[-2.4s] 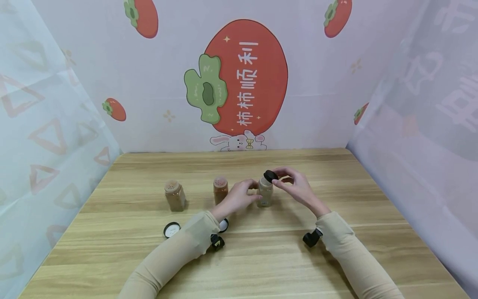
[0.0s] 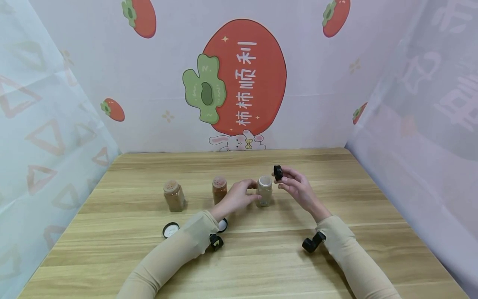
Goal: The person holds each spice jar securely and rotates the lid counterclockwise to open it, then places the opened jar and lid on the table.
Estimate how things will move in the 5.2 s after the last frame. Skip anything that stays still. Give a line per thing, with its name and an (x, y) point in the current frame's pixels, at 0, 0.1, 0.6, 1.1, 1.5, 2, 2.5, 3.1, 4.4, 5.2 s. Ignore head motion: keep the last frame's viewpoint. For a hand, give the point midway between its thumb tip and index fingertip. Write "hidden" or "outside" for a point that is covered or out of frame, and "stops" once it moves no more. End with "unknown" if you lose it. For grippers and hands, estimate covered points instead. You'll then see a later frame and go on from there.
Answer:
black jar lid with white liner: (278, 173) (278, 173) (277, 174) (279, 175) (279, 176) (279, 179) (279, 182) (280, 192) (275, 209) (270, 216)
right hand: (281, 176) (281, 176) (280, 176) (280, 176) (281, 178) (282, 180) (282, 185) (281, 194) (277, 211) (271, 218)

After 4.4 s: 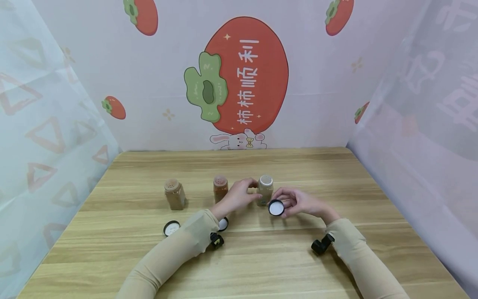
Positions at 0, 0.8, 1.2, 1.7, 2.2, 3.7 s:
black jar lid with white liner: (276, 208) (271, 216) (270, 218) (265, 224) (260, 229) (262, 229)
right hand: (278, 210) (272, 217) (271, 220) (271, 222) (269, 222) (261, 232)

